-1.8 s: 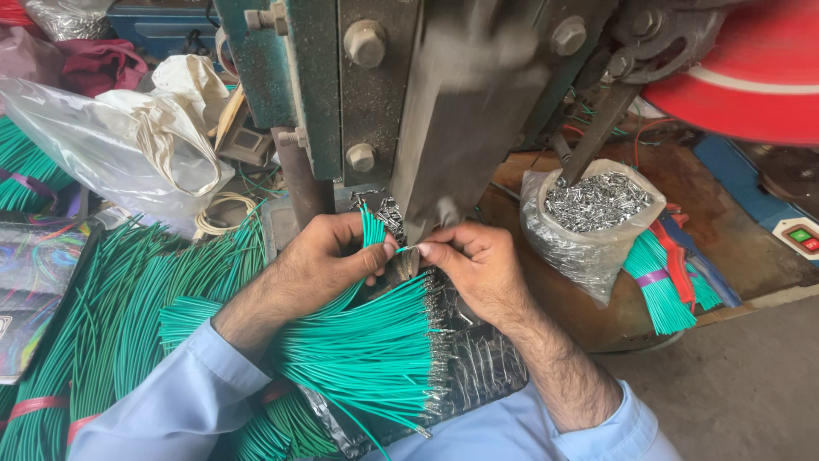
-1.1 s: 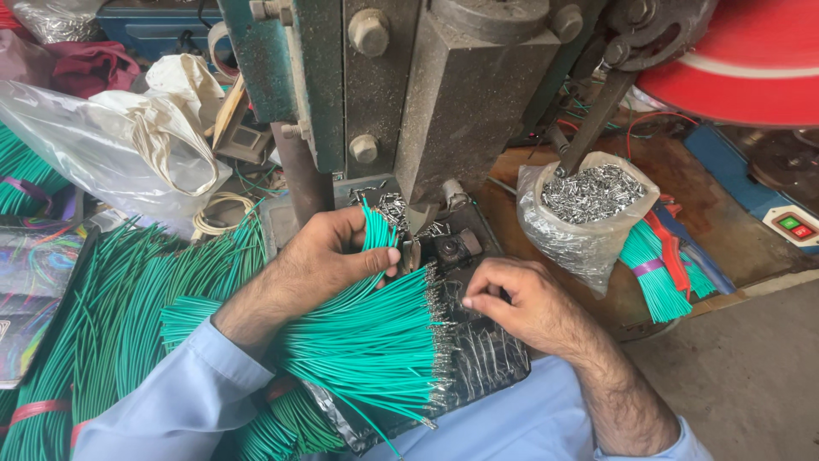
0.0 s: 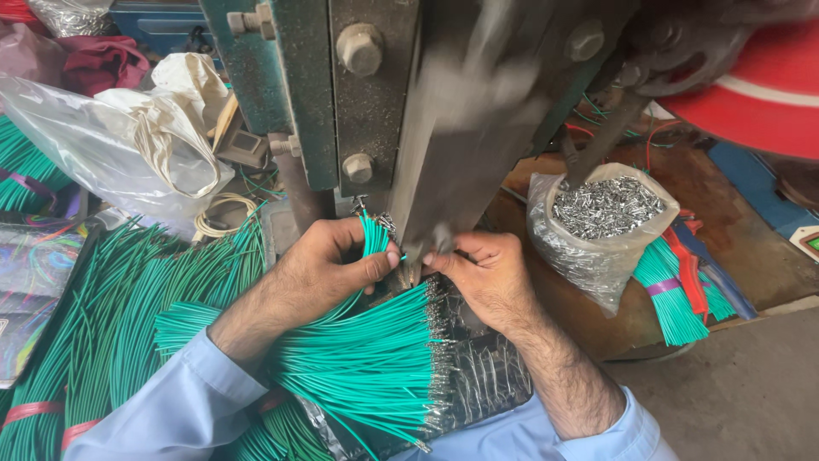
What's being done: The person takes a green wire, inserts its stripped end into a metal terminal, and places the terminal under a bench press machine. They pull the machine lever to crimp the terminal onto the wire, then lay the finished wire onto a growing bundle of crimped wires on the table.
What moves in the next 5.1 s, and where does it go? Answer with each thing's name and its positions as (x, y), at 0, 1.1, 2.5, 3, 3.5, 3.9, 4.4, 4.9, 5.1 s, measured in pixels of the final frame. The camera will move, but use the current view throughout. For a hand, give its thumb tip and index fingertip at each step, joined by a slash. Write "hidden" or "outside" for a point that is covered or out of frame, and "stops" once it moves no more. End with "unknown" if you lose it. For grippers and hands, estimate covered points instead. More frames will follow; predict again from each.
bunch of green wires: (375, 238) (398, 299) (374, 236) stops
left hand: (398, 259)/(399, 264) (401, 323)/(389, 306) (391, 263)/(393, 262) stops
right hand: (426, 261)/(425, 258) (612, 198)/(607, 190) (440, 253)/(436, 247) (429, 256)/(428, 249) (427, 258)/(423, 251) (428, 256)/(423, 250) (428, 255)/(423, 248) (425, 256)/(420, 249) (434, 261)/(427, 250)

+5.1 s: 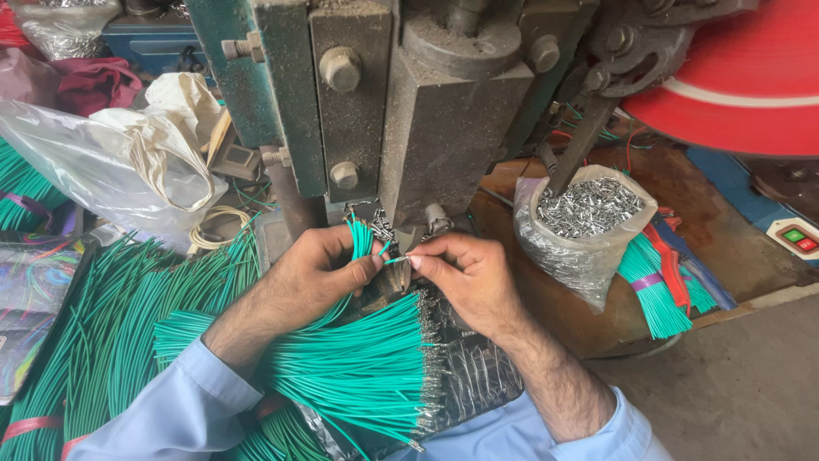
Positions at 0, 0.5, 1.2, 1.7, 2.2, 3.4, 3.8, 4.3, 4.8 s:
bunch of green wires: (362, 239) (375, 257) (372, 250) (365, 244) (364, 242) (372, 251) (370, 248) (366, 245) (366, 243)
small metal terminal: hidden (468, 315) (438, 279) (417, 254) (409, 256) hidden hidden hidden hidden
small metal terminal: hidden hidden hidden hidden hidden (464, 329) (442, 295) (415, 254) (409, 256)
left hand: (380, 263)/(386, 264) (390, 305)/(395, 262) (386, 273)/(386, 271) (384, 268)/(386, 267) (385, 264)/(389, 266) (387, 278)/(390, 273) (384, 272)/(389, 273) stops
right hand: (424, 265)/(418, 255) (480, 318)/(479, 310) (470, 274)/(458, 262) (430, 258)/(423, 249) (421, 258)/(416, 252) (480, 331)/(481, 323) (468, 285)/(461, 271) (427, 258)/(421, 251) (418, 258)/(413, 252)

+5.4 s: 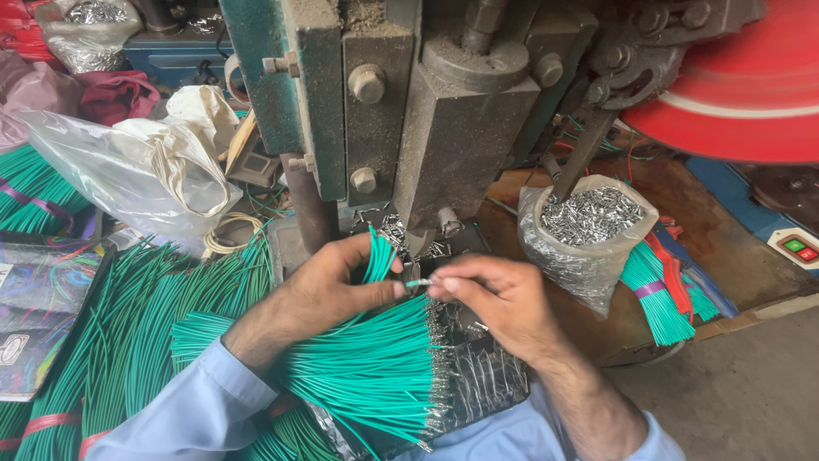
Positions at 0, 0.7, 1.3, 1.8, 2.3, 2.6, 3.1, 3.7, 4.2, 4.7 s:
small metal terminal: hidden hidden (420, 260) (416, 262) (423, 277) hidden hidden hidden hidden hidden
small metal terminal: hidden hidden hidden hidden hidden (489, 316) (455, 291) (416, 263) (412, 262) hidden
left hand: (403, 291)/(400, 276) (394, 273)/(394, 278) (394, 271)/(396, 274) (396, 270)/(401, 275) (396, 281)/(400, 275) (404, 295)/(397, 280) (391, 272)/(392, 277) (393, 273)/(400, 278) (390, 271)/(392, 277) (399, 297)/(393, 282)
right hand: (453, 285)/(440, 274) (475, 287)/(466, 270) (431, 262)/(426, 257) (425, 263)/(421, 260) (449, 277)/(439, 266) (491, 322)/(480, 308) (470, 276)/(459, 272) (427, 265)/(421, 259) (430, 270)/(423, 263) (562, 230)/(562, 221)

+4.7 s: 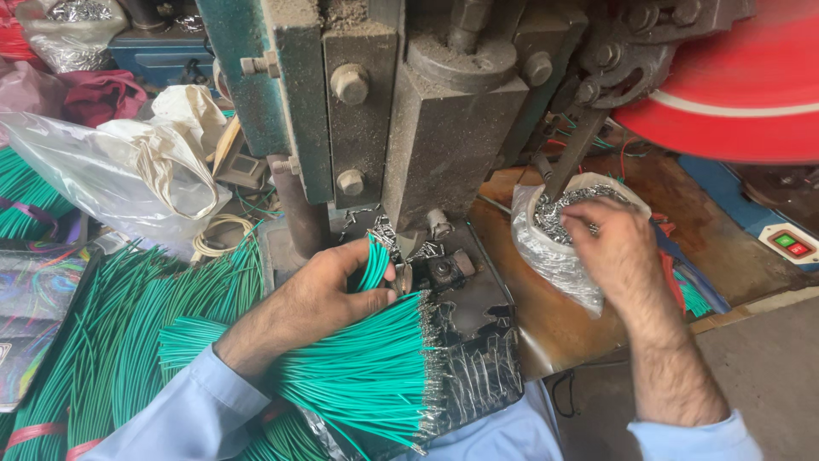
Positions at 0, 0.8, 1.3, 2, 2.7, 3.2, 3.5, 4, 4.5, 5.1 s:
small metal terminal: hidden hidden (480, 302) (416, 259) (410, 264) hidden hidden hidden hidden hidden
small metal terminal: hidden hidden hidden hidden hidden hidden hidden (409, 263) (424, 283) hidden
left hand: (392, 298)/(385, 284) (387, 278)/(391, 283) (388, 281)/(387, 282) (386, 274)/(388, 274) (388, 269)/(392, 274) (388, 273)/(393, 271) (385, 274)/(383, 278) (387, 270)/(393, 278) (395, 296)/(391, 281) (389, 276)/(388, 279)
right hand: (555, 229)/(556, 219) (516, 285)/(504, 282) (485, 307)/(477, 295) (433, 258)/(427, 250) (423, 269)/(419, 266) (474, 314)/(470, 307) (457, 273)/(449, 263) (417, 263)/(410, 257) (442, 292)/(432, 284) (466, 316)/(476, 308)

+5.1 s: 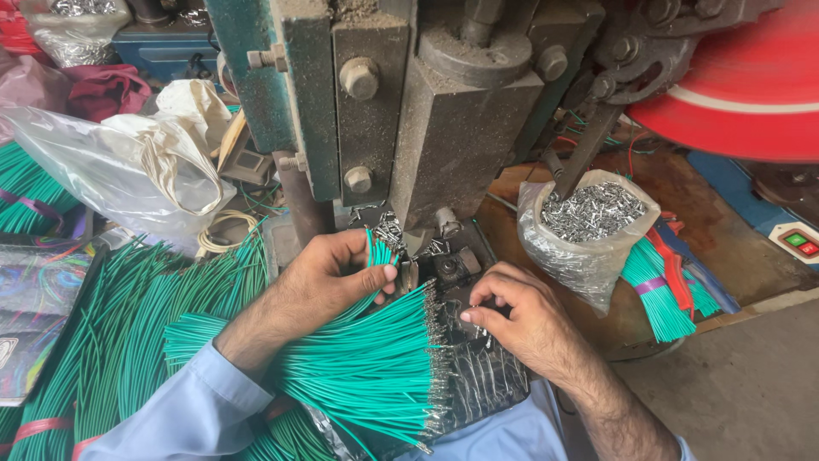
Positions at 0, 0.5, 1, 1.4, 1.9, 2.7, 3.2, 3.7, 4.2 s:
left hand: (394, 273)/(393, 277) (390, 268)/(391, 275) (392, 267)/(396, 275) (394, 278)/(398, 273) (402, 305)/(393, 277) (396, 263)/(397, 271) (394, 263)/(395, 272) (400, 277)/(399, 270) (394, 266)/(394, 273)
right hand: (471, 314)/(482, 306) (456, 259)/(448, 250) (423, 264)/(418, 255) (444, 274)/(435, 262) (482, 315)/(483, 309) (431, 260)/(426, 252) (427, 261)/(424, 255) (468, 313)/(461, 307) (440, 260)/(433, 248)

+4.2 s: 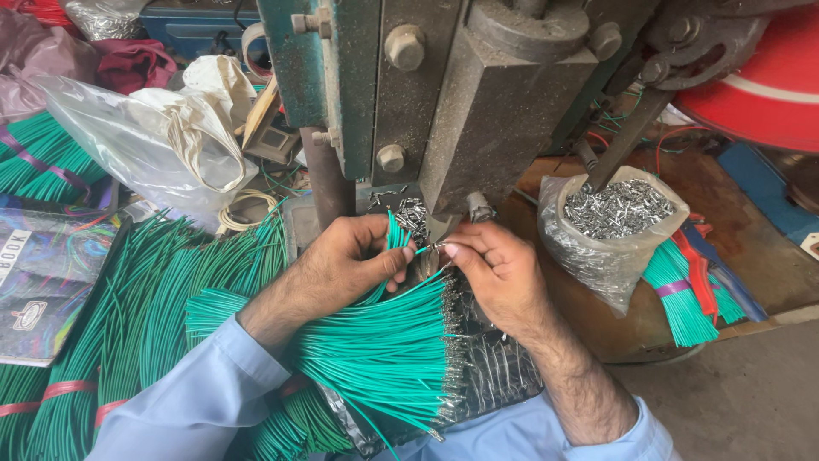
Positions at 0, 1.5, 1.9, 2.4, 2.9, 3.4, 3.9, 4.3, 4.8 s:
right hand: (458, 251)/(452, 239) (493, 309)/(491, 294) (497, 289)/(492, 278) (456, 250)/(450, 240) (447, 254)/(441, 246) (482, 299)/(481, 291) (461, 248)/(455, 236) (444, 250)/(440, 245) (441, 251)/(438, 247)

